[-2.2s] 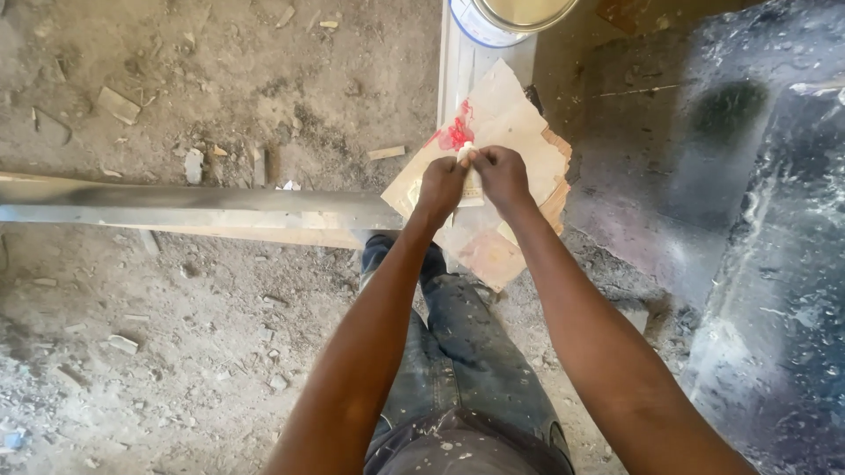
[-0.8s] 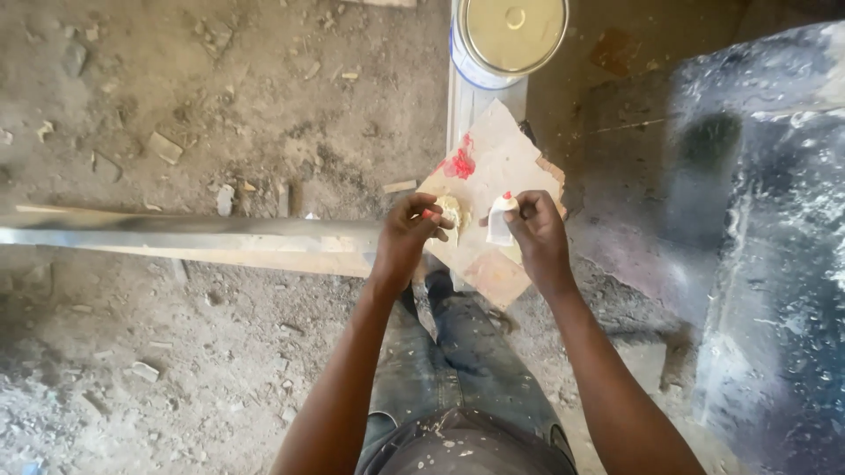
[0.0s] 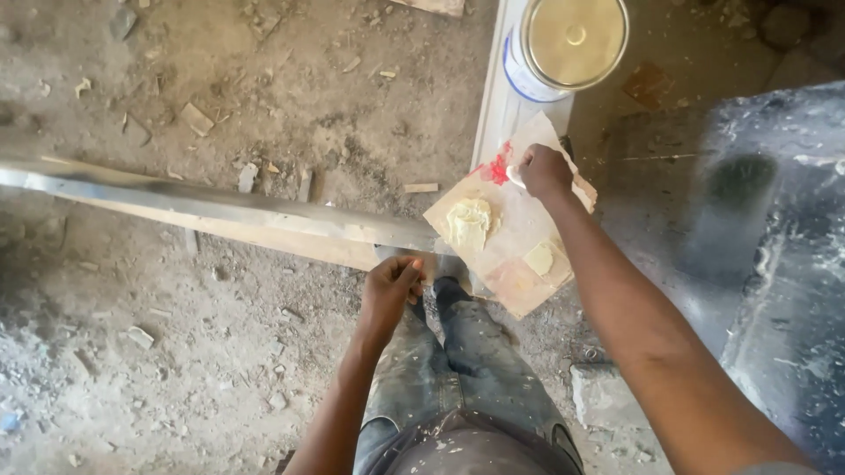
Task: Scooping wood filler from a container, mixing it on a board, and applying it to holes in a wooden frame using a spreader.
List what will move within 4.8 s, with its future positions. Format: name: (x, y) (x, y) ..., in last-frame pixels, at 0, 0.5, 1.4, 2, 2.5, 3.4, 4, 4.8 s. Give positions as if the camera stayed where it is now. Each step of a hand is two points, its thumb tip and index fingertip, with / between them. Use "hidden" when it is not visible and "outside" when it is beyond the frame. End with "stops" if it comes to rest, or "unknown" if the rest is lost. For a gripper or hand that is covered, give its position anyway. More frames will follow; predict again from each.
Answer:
white hardener tube: (516, 175) (528, 223) (481, 234) (451, 239) (456, 255) (436, 261) (399, 275) (349, 376)
small red tube cap: (417, 265) (444, 234) (456, 207) (427, 216) (427, 218) (402, 217) hidden hidden
left hand: (419, 263)/(421, 266) (452, 245)/(446, 228) (470, 256)/(458, 228) (427, 302)/(424, 263) (407, 298)/(427, 265) (366, 267)/(384, 276) (370, 337)/(379, 318) (333, 422)/(357, 407)
right hand: (527, 168)/(525, 171) (526, 208)/(522, 208) (472, 291)/(479, 245) (430, 299)/(419, 295) (444, 282)/(424, 296) (407, 293)/(390, 306) (375, 333)/(374, 313) (572, 276)/(575, 287)

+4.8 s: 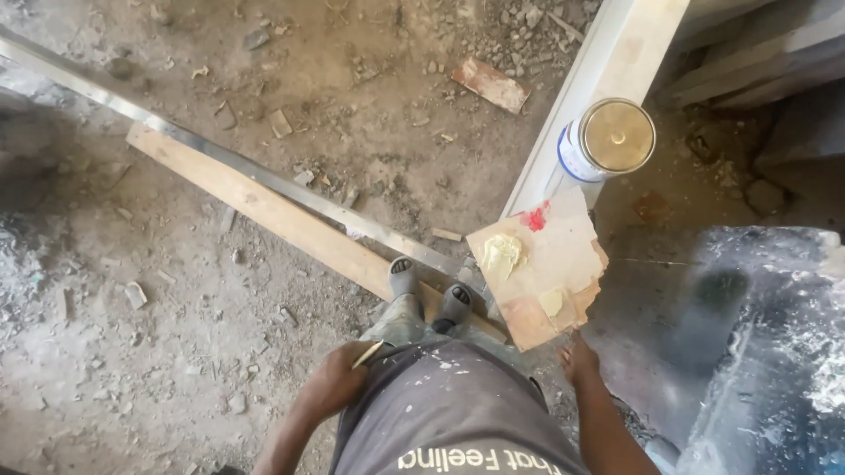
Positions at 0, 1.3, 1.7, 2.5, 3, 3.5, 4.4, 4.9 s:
plywood mixing board: (539, 267) (536, 262) (497, 218) (448, 164) (307, 92) (261, 62) (277, 44) (273, 27)
white hardener tube: (367, 354) (371, 382) (392, 363) (283, 276) (185, 198) stops
small red tube cap: hidden hidden (394, 358) (285, 271) (188, 192) stops
flat plastic spreader: (556, 307) (558, 307) (537, 270) (472, 211) (197, 62) (94, 7) outside outside
left hand: (369, 363)/(389, 360) (376, 397)/(384, 371) (393, 358)/(391, 380) (372, 285)/(364, 307) (256, 146)/(261, 155) (231, 126)/(238, 132) (253, 119)/(260, 115) (257, 123)/(262, 117)
right hand: (577, 326)/(575, 341) (569, 302)/(569, 293) (550, 261)/(552, 257) (512, 208)/(514, 185) (374, 127)/(383, 110) (302, 86)/(346, 54) (250, 39)/(266, 36) (230, 29)/(241, 45)

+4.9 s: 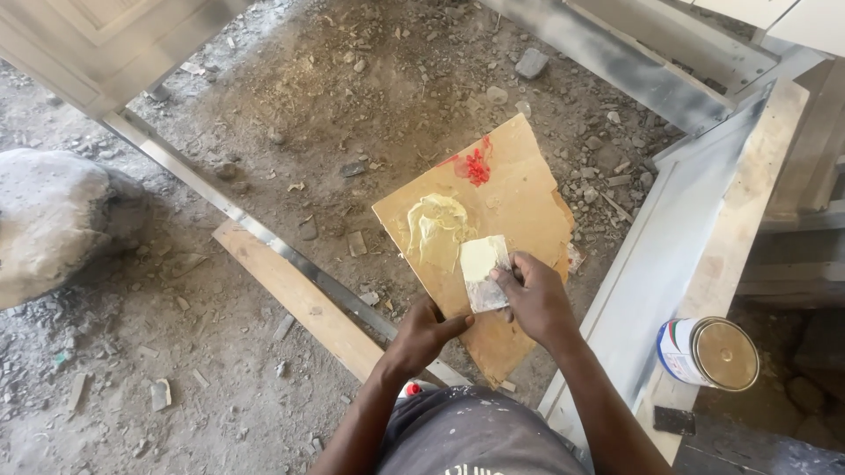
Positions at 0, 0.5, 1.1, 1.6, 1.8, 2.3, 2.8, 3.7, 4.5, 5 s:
plywood mixing board: (478, 240) (487, 225) (486, 228) (446, 237) (436, 217) (420, 193) (402, 197) (382, 169) (369, 165) (350, 163)
flat plastic spreader: (486, 273) (479, 272) (452, 276) (567, 235) (509, 266) (493, 246) (450, 311) (465, 333) (481, 341) (535, 262)
left hand: (471, 330)/(468, 321) (484, 328)/(483, 318) (487, 321)/(483, 327) (424, 291)/(431, 284) (416, 270)/(429, 265) (409, 268)/(422, 263) (402, 269)/(399, 301) (369, 253)/(380, 234) (357, 256)/(367, 241) (361, 249)/(363, 240)
right hand: (497, 272)/(496, 281) (485, 274)/(483, 287) (463, 272)/(461, 284) (572, 251)/(567, 243) (529, 285)/(529, 274) (517, 277)/(510, 261) (480, 338)/(456, 316) (490, 324)/(494, 331) (504, 337)/(500, 341) (550, 281)/(539, 281)

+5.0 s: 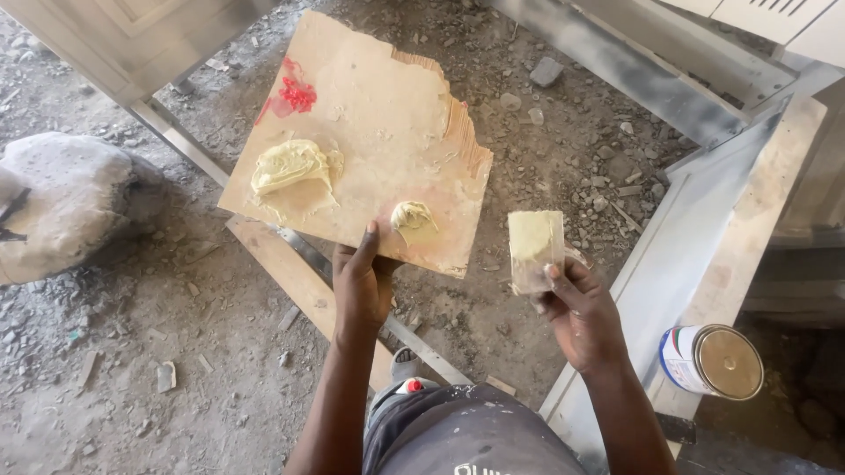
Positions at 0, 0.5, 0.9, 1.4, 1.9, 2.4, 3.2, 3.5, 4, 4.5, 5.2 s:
plywood mixing board: (362, 148) (370, 155) (370, 158) (368, 162) (362, 165) (365, 176) (352, 151) (352, 155) (370, 160) (384, 174) (452, 221)
flat plastic spreader: (536, 251) (535, 243) (531, 233) (488, 235) (458, 277) (470, 304) (508, 256) (493, 267) (492, 264) (473, 302) (547, 226)
left hand: (367, 230)/(370, 223) (392, 238)/(392, 226) (403, 250)/(406, 235) (409, 247)/(414, 234) (397, 253)/(402, 250) (400, 253)/(391, 266) (399, 248)/(392, 229) (400, 249)/(394, 230) (411, 257)/(410, 242) (414, 256)/(422, 278) (448, 276)/(434, 290)
right hand: (550, 269)/(540, 270) (545, 273)/(537, 279) (534, 264)/(526, 289) (511, 257)/(502, 239) (476, 301)/(461, 284) (496, 330)/(475, 304) (523, 267)/(514, 280) (510, 277)/(508, 297) (511, 281)/(507, 290) (495, 322)/(487, 307) (565, 235)/(557, 225)

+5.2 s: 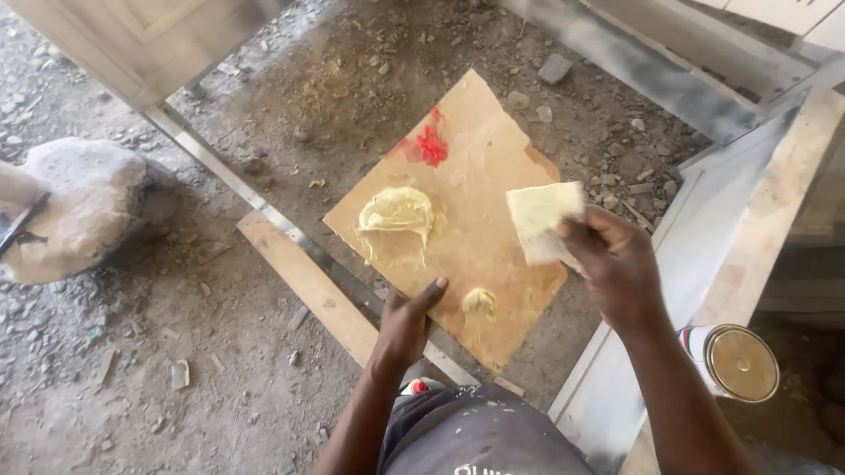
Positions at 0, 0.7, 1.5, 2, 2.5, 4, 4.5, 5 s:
plywood mixing board: (452, 218) (470, 231) (473, 230) (439, 218) (421, 184) (411, 189) (432, 185) (415, 186)
flat plastic spreader: (547, 222) (475, 171) (469, 167) (530, 235) (497, 306) (482, 293) (507, 269) (466, 301)
left hand: (448, 273)/(433, 286) (463, 294)/(461, 277) (453, 284)/(450, 270) (414, 257)/(414, 251) (405, 237)/(398, 233) (391, 246)/(392, 246) (407, 260)/(402, 259) (404, 248)/(400, 249)
right hand: (565, 230)/(557, 221) (500, 174)/(489, 171) (498, 170)/(485, 165) (555, 241)/(548, 233) (515, 314)/(507, 305) (506, 303)/(498, 300) (516, 271)/(513, 275) (480, 320)/(477, 316)

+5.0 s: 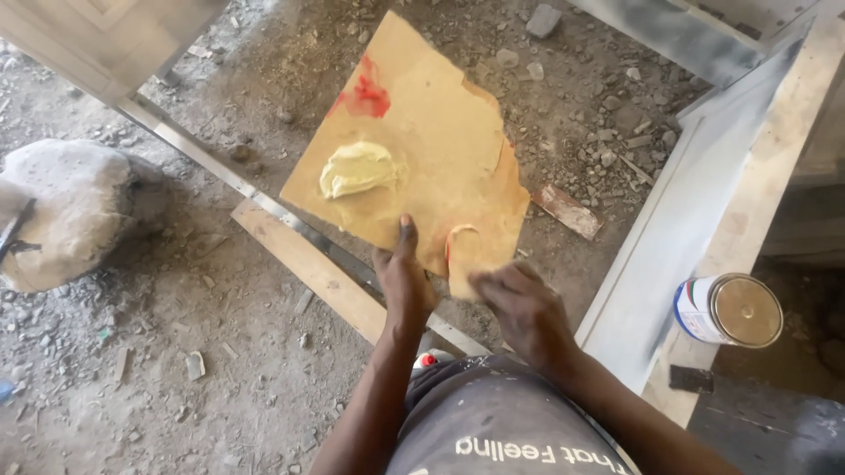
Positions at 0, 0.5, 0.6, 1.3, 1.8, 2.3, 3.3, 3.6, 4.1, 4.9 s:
plywood mixing board: (407, 156) (428, 156) (446, 155) (433, 146) (438, 142) (432, 147) (431, 148) (426, 146) (436, 162) (442, 160)
flat plastic spreader: (469, 270) (548, 239) (522, 232) (529, 232) (488, 266) (547, 240) (531, 262) (524, 278) (503, 242) (492, 268)
left hand: (401, 221)/(397, 222) (420, 218)/(418, 215) (427, 219)/(425, 217) (418, 215)/(410, 222) (421, 226)/(417, 225) (419, 221)/(412, 229) (412, 227)/(414, 228) (413, 227)/(410, 228) (423, 212)/(422, 209) (430, 229)/(424, 225)
right hand: (484, 288)/(481, 285) (547, 248)/(545, 246) (535, 232)/(533, 232) (534, 234)/(539, 238) (512, 257)/(507, 255) (550, 247)/(548, 249) (541, 273)/(541, 275) (532, 272)/(536, 274) (522, 255)/(524, 256) (512, 260)/(511, 262)

